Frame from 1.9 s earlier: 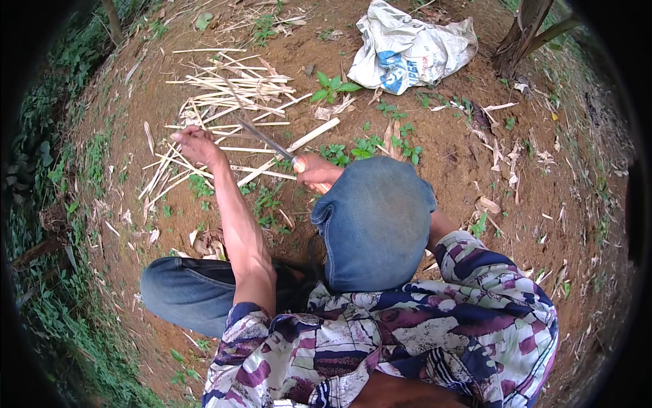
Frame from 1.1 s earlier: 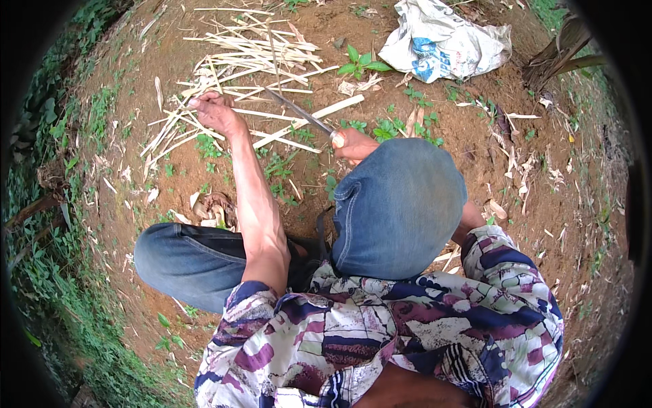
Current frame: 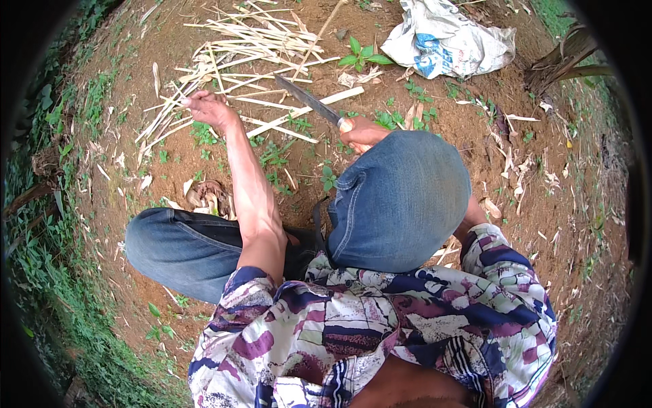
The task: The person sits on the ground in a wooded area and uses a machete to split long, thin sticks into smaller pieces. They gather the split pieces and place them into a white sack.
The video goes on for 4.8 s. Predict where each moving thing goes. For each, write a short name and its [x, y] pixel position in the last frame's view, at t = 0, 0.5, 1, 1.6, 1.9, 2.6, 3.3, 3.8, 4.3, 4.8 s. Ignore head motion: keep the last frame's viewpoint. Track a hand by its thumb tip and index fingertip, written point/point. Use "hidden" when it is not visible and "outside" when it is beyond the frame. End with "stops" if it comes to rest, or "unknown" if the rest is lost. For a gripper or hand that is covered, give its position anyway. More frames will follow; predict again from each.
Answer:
machete with orange handle: [322, 109] [310, 116] [324, 104] [339, 64] [337, 76] [349, 66] [369, 84] [358, 51] [294, 62] [278, 83]
bundle of split bamboo sticks: [257, 43] [257, 43] [257, 43] [257, 43] [257, 43] [257, 43] [257, 43] [257, 43] [239, 56] [241, 95]
thin bamboo stick: [314, 45] hidden hidden [337, 82] [349, 42] [418, 101] [354, 109] [336, 131] [306, 151] [306, 151]
left hand: [182, 104]/[205, 98] [181, 105]/[204, 100] [199, 88]/[224, 86] [197, 96]/[221, 94] [192, 97]/[214, 88] [209, 20]/[237, 28] [240, 94]/[255, 85] [194, 128]/[209, 119] [214, 98]/[200, 110] [217, 86]/[219, 100]
right hand: [344, 139]/[348, 136] [336, 144]/[338, 134] [344, 137]/[348, 131] [353, 109]/[355, 95] [352, 105]/[359, 94] [376, 105]/[377, 88] [384, 137]/[384, 127] [375, 81]/[377, 71] [320, 72]/[320, 67] [299, 103]/[298, 94]

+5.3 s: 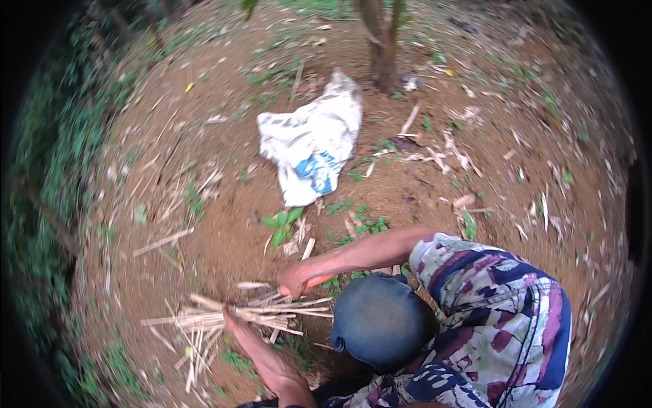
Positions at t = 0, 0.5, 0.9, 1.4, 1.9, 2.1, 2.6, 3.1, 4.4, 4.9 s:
machete with orange handle: [273, 296] [260, 284] [237, 253] [113, 18] hidden hidden outside outside outside outside
bundle of split bamboo sticks: [236, 314] [225, 305] [195, 292] [95, 185] [95, 41] [128, 2] outside outside outside outside
wide bamboo strip: [304, 260] [293, 238] [305, 180] outside outside outside hidden hidden hidden hidden
left hand: [223, 303]/[226, 309] [209, 296]/[215, 296] [169, 277]/[182, 282] [78, 166]/[97, 180] [99, 45]/[114, 52] [134, 8]/[143, 14] outside outside outside outside
right hand: [299, 294]/[296, 290] [298, 276]/[293, 272] [316, 250]/[297, 242] outside unknown

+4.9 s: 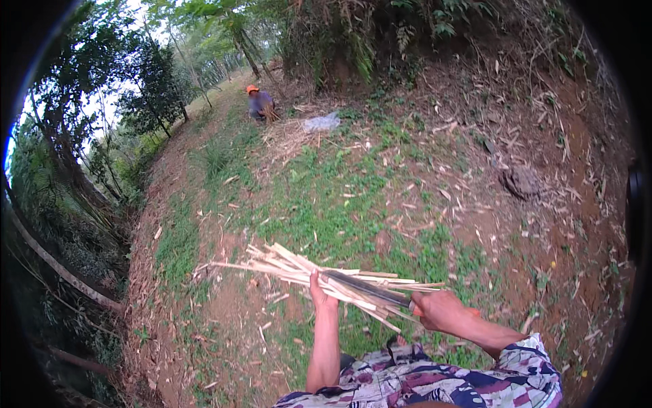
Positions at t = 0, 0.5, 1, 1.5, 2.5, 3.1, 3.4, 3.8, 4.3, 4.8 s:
machete with orange handle: [385, 295] [324, 188] [303, 144] [307, 111] [300, 87] [347, 97] [359, 109] [353, 103] [347, 97] [329, 87]
bundle of split bamboo sticks: [324, 280] [304, 211] [293, 179] [286, 155] [288, 118] [282, 124] [281, 122] [285, 115] [281, 126] [282, 129]
left hand: [313, 271]/[320, 269] [287, 187]/[293, 187] [277, 148]/[281, 150] [279, 123]/[283, 125] [279, 97]/[281, 99] [275, 95]/[276, 96] [276, 92]/[276, 94] [281, 90]/[281, 92] [276, 98]/[276, 100] [274, 100]/[275, 103]
right hand: [424, 314]/[422, 302] [353, 198]/[349, 189] [322, 144]/[321, 141] [322, 109]/[320, 107] [305, 86]/[305, 85] [348, 97]/[350, 98] [361, 108]/[364, 109] [357, 104]/[359, 105] [347, 97]/[350, 98] [331, 85]/[331, 85]

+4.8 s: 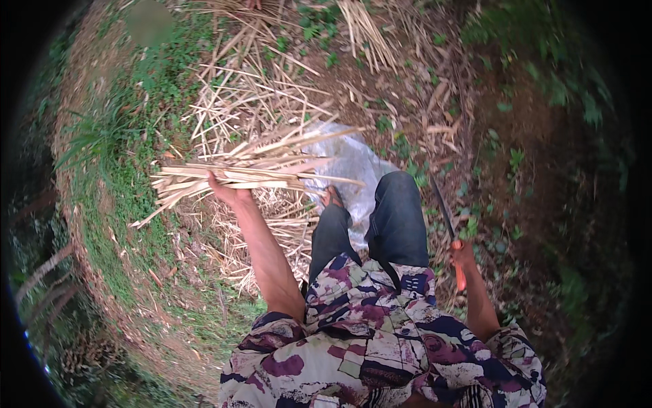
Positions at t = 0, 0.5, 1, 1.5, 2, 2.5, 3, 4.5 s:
machete with orange handle: [449, 226] [448, 134] [455, 82] [421, 96] [405, 62] [423, 76] [441, 91] [389, 25]
bundle of split bamboo sticks: [242, 173] [261, 137] [288, 84] [261, 83] stops
left hand: [208, 173]/[217, 160] [239, 94]/[242, 89] [275, 41]/[274, 45] [329, 117]/[314, 122] [363, 155]/[354, 148] [388, 176]/[382, 176] [425, 190]/[416, 186] [362, 142]/[353, 146]
right hand: [448, 251]/[451, 247] [461, 155]/[460, 152] [469, 97]/[469, 98] [470, 90]/[472, 91] [450, 68]/[453, 69] [451, 81]/[454, 81] [451, 99]/[458, 100] [395, 36]/[399, 36]

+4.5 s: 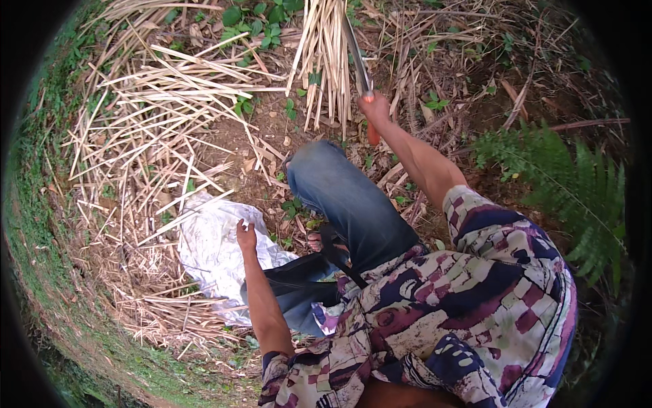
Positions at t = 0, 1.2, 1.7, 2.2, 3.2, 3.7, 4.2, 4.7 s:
machete with orange handle: [362, 76] [367, 80] [221, 216] [196, 263] [201, 291] [208, 267] [196, 253] [199, 246]
wide bamboo strip: hidden hidden [174, 229] [177, 346] [190, 336] [190, 326] [184, 315] [186, 324]
left hand: [252, 222]/[242, 218] [224, 208]/[215, 191] [249, 276]/[251, 287] [175, 364]/[169, 363] [196, 356]/[190, 355] [195, 353]/[189, 351] [193, 356]/[188, 352] [194, 364]/[194, 359]
right hand: [358, 99]/[365, 98] [354, 109]/[361, 100] [246, 249]/[243, 226] [232, 275]/[227, 257] [232, 276]/[223, 270] [235, 258]/[228, 251] [223, 244]/[219, 238] [232, 234]/[231, 228]

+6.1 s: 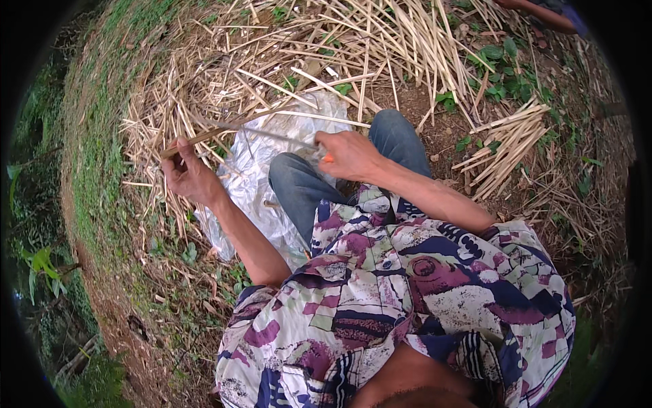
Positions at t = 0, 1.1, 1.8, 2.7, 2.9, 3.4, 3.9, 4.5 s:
machete with orange handle: [290, 140] [296, 143] [299, 124] [339, 118] [346, 125] [345, 117] [342, 129] [325, 122]
wide bamboo strip: [224, 129] [225, 146] [223, 140] [225, 138] [225, 130] [228, 102] [226, 138] [216, 167]
left hand: [181, 140]/[182, 140] [173, 167]/[175, 167] [174, 161]/[175, 163] [158, 167]/[157, 168] [163, 177]/[165, 183] [178, 113]/[188, 112] [173, 138]/[186, 126] [153, 194]/[171, 180]
right hand: [327, 161]/[324, 146] [327, 159]/[326, 151] [329, 140]/[328, 134] [349, 130]/[351, 128] [344, 127]/[344, 130] [353, 125]/[360, 130] [349, 144]/[355, 144] [341, 145]/[347, 140]

